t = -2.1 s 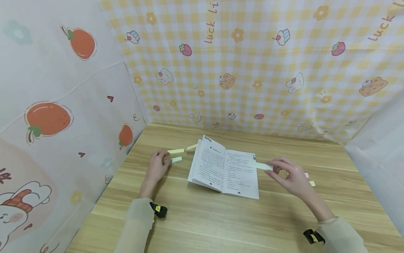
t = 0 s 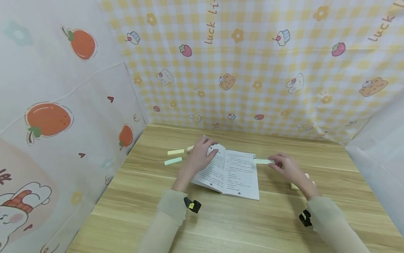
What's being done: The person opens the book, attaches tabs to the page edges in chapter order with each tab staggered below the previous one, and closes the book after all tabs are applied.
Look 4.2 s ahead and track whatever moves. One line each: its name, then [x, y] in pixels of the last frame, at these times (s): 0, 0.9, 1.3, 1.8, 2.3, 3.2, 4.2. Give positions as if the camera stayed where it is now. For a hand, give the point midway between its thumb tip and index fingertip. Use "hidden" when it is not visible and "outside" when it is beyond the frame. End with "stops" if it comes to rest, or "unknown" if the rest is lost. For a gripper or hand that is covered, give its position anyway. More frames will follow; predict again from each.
left hand: [216, 147] [236, 163] [241, 167] [243, 168] [248, 170] stops

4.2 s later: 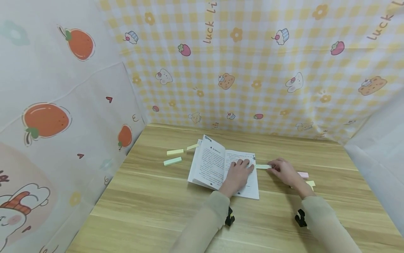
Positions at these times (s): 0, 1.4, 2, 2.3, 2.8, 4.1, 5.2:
left hand: [249, 169] [245, 170] [236, 168] [229, 169] [224, 169] [212, 173] [209, 177]
right hand: [267, 168] [271, 166] [264, 169] [260, 172] [255, 179] [251, 191] [249, 191]

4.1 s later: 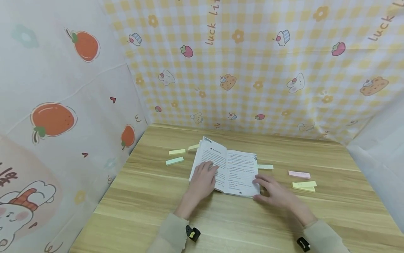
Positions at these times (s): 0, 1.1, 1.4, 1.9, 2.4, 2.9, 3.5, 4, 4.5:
pale green sticky tab: [265, 167] [265, 167] [265, 167] [265, 165] [265, 162] [264, 160] [257, 156] [250, 145] [245, 141]
left hand: [214, 173] [211, 176] [210, 177] [210, 177] [210, 178] [210, 179] [212, 178] [218, 177] [227, 177]
right hand: [252, 191] [250, 190] [250, 192] [253, 188] [252, 183] [251, 183] [245, 177] [239, 173] [233, 170]

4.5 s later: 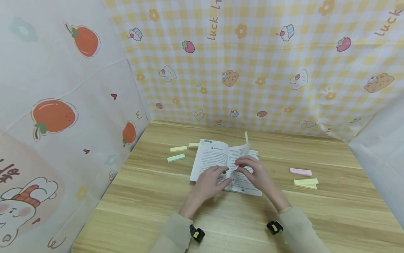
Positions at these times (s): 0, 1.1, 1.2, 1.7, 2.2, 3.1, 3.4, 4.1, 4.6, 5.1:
pale green sticky tab: [247, 138] [230, 136] [230, 134] [220, 135] [207, 138] [195, 147] [194, 151] [192, 155] stops
left hand: [229, 175] [220, 176] [219, 176] [214, 176] [210, 179] [204, 180] [198, 176] [207, 171] stops
right hand: [235, 167] [232, 165] [233, 165] [231, 165] [223, 166] [221, 171] stops

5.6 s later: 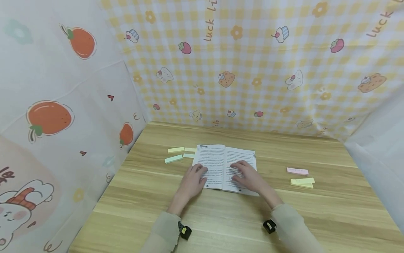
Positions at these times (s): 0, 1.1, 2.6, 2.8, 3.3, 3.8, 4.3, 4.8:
right hand: [230, 173] [245, 185] [240, 186] [239, 184] [242, 181] [241, 183] [243, 184] [248, 178]

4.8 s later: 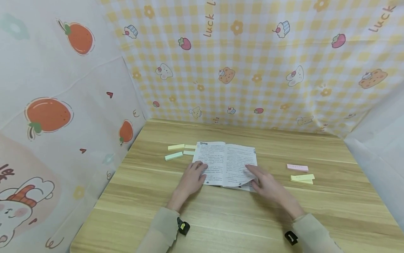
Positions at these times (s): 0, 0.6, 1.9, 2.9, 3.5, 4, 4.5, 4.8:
left hand: [204, 171] [204, 171] [205, 171] [209, 163] [217, 165] [218, 170] [212, 168] [207, 167]
right hand: [248, 175] [251, 168] [247, 162] [233, 156] [224, 156] [221, 156] stops

